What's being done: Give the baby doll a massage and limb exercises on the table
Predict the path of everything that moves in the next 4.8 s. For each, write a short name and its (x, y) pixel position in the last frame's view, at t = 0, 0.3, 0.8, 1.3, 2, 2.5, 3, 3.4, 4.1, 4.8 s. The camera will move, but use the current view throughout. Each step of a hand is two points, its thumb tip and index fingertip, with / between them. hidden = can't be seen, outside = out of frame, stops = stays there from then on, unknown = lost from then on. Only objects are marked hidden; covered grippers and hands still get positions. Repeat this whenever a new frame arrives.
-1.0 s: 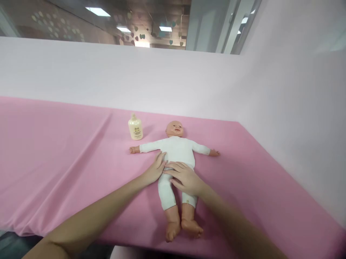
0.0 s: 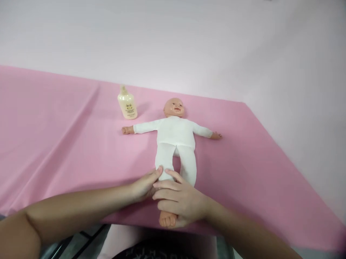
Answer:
baby doll in white outfit: (176, 140) (175, 141) (173, 141) (171, 142) (168, 143) (168, 143) (170, 142) (169, 143) (172, 142) (174, 141)
left hand: (164, 164)/(177, 175) (166, 178)/(179, 186) (164, 197)/(179, 185) (165, 195)/(177, 186) (160, 180)/(185, 185) (163, 204)/(181, 192) (163, 204)/(182, 195) (165, 194)/(172, 217) (163, 172)/(173, 173) (162, 184)/(167, 176)
right hand: (160, 222)/(159, 207) (162, 237)/(164, 215) (161, 231)/(166, 216) (161, 228)/(161, 214) (161, 222)/(166, 212) (165, 234)/(161, 213) (163, 232)/(162, 216) (164, 227)/(159, 212) (177, 191)/(167, 182) (174, 189)/(180, 189)

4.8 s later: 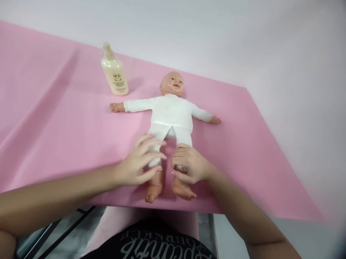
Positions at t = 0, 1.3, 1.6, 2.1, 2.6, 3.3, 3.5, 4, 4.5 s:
left hand: (158, 166)/(164, 158) (160, 183)/(171, 185) (160, 179)/(166, 182) (160, 179)/(166, 184) (162, 188)/(163, 193) (161, 186)/(169, 191) (161, 187)/(168, 192) (159, 153)/(166, 157) (168, 91)/(168, 86)
right hand: (171, 172)/(177, 171) (170, 186)/(165, 175) (166, 184)/(170, 177) (173, 199)/(169, 183) (166, 202)/(166, 192) (173, 193)/(170, 191) (171, 196)/(168, 194) (161, 196)/(169, 193) (160, 188)/(158, 189)

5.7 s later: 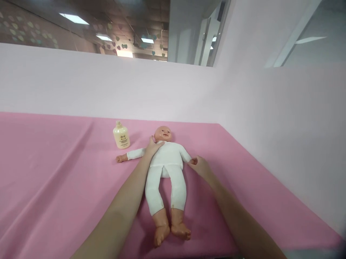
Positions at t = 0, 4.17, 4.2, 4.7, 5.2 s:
left hand: (164, 142)/(152, 135) (149, 150)/(152, 155) (148, 150)/(151, 155) (156, 151)/(156, 145) (151, 131)/(150, 124)
right hand: (190, 162)/(192, 162) (175, 167)/(180, 151) (176, 167)/(180, 151) (180, 169)/(181, 155) unknown

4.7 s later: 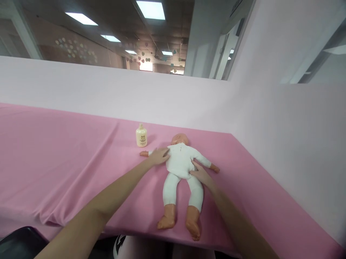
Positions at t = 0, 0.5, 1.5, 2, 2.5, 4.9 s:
left hand: (169, 152)/(169, 147) (167, 135)/(166, 129) (176, 154)/(176, 146) (180, 163)/(183, 153) (173, 155)/(172, 148) (172, 171)/(174, 166)

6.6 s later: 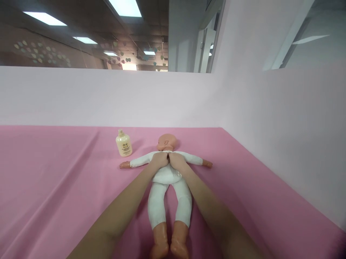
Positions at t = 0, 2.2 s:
left hand: (169, 158)/(169, 157) (156, 172)/(160, 170)

